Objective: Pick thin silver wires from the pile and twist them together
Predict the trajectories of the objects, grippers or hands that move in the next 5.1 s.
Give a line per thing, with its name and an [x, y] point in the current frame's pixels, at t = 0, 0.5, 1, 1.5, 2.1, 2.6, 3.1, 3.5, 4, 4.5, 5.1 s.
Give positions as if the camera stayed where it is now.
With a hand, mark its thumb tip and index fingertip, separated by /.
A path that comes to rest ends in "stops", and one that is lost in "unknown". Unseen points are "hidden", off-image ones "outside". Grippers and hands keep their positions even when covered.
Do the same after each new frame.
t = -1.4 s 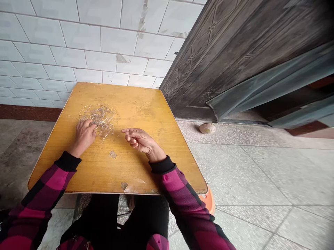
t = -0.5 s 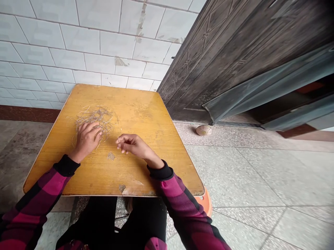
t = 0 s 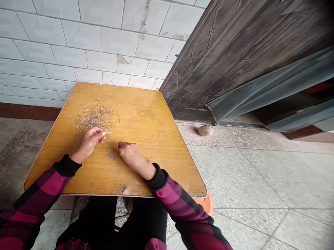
right hand: [118, 151]/[116, 152] [113, 143]/[113, 143] [115, 140]/[113, 143] [122, 133]/[119, 139] [117, 146]/[115, 145] [118, 145]/[117, 143] [118, 143]/[120, 145] [122, 141]/[119, 143] [123, 142]/[119, 143] [118, 145]/[116, 147] [117, 140]/[116, 141]

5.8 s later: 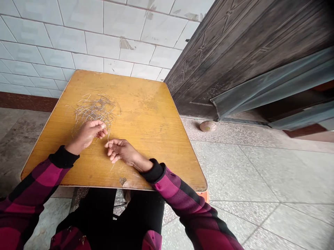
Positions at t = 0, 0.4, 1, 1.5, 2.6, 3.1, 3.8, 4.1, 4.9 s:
thin silver wire: [109, 138] [105, 146] [105, 143] [103, 144] [101, 146] [104, 142] [112, 141] [111, 140] [115, 143]
left hand: [107, 126]/[105, 130] [111, 133]/[109, 138] [108, 128]/[106, 130] [108, 124]/[106, 127] [109, 126]/[106, 129] [106, 123]/[105, 124] [115, 132]/[111, 137] [112, 129]/[108, 132] [111, 133]/[108, 136]
right hand: [106, 144]/[106, 147] [104, 153]/[103, 155] [108, 149]/[108, 152] [106, 152]/[103, 151] [107, 156]/[99, 150] [110, 151]/[104, 148] [116, 144]/[114, 149] [109, 145]/[109, 144] [121, 145]/[116, 147]

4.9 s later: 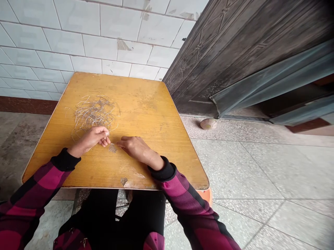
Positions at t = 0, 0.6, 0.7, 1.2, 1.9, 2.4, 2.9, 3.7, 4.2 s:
thin silver wire: [115, 144] [119, 144] [119, 144] [120, 134] [124, 141] [121, 149] [123, 148] [152, 126] hidden
left hand: [111, 133]/[108, 137] [112, 136]/[111, 140] [113, 136]/[111, 141] [116, 137]/[113, 142] [122, 144]/[119, 146] [115, 137]/[114, 138] [112, 135]/[114, 132] [104, 128]/[106, 127] [112, 138]/[114, 135]
right hand: [121, 145]/[117, 147] [128, 142]/[127, 147] [128, 142]/[128, 147] [134, 132]/[130, 128] [128, 140]/[123, 133] [139, 150]/[139, 149] [141, 155]/[141, 157] [162, 128]/[161, 129] [121, 114]/[120, 115]

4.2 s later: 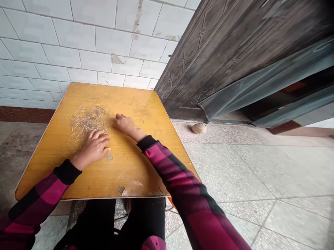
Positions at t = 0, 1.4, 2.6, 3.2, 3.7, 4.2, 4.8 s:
thin silver wire: hidden [123, 104] [116, 150] [112, 151] [109, 152] [107, 153] [105, 154]
left hand: [109, 147]/[111, 143] [97, 140]/[98, 139] [114, 146]/[113, 148] [114, 146]/[111, 149] [112, 145]/[108, 148] [112, 144]/[107, 148] [111, 142]/[106, 147]
right hand: [117, 122]/[116, 123] [131, 101]/[128, 105] [117, 153]/[116, 152] [114, 156]/[110, 154] [111, 160]/[106, 153] [112, 163]/[105, 155] [110, 165]/[103, 157]

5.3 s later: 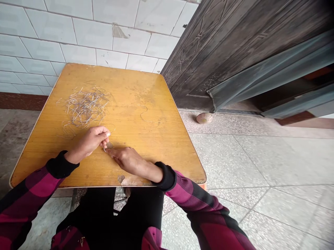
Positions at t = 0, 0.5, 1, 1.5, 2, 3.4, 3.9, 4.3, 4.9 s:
thin silver wire: [105, 149] [106, 151] [106, 153] [106, 149] [118, 148] hidden [118, 134] [115, 135] [121, 133]
left hand: [112, 133]/[108, 138] [113, 135]/[109, 141] [112, 136]/[109, 141] [112, 134]/[110, 136] [113, 149]/[115, 144] [116, 148]/[118, 139] [109, 135]/[111, 134] [112, 141]/[113, 138] [110, 134]/[112, 134]
right hand: [114, 154]/[103, 151] [116, 154]/[108, 150] [117, 152]/[114, 151] [119, 149]/[115, 148] [126, 146]/[123, 146] [120, 145]/[118, 130] [124, 130]/[123, 124] [116, 135]/[115, 126] [121, 158]/[115, 153]

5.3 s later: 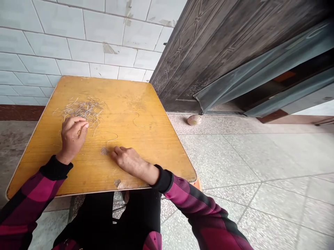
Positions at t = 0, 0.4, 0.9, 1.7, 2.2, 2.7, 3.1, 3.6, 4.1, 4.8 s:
thin silver wire: [112, 140] [120, 136] [136, 122] hidden hidden hidden hidden hidden hidden hidden
thin silver wire: hidden hidden hidden [95, 135] [113, 131] [118, 126] [113, 129] [104, 141] [104, 147] [102, 152]
left hand: [87, 125]/[88, 125] [80, 121]/[82, 121] [86, 128]/[89, 127] [82, 130]/[86, 126] [83, 130]/[86, 126] [97, 134]/[101, 129] [98, 136]/[101, 135] [99, 135]/[99, 140] [101, 136]/[97, 145] [102, 140]/[97, 150]
right hand: [116, 156]/[115, 157] [128, 146]/[128, 150] [141, 126]/[140, 128] [101, 139]/[99, 140] [124, 129]/[125, 131] [130, 126]/[132, 126] [126, 131]/[126, 129] [118, 139]/[117, 142] [110, 153]/[107, 154] [109, 162]/[100, 159]

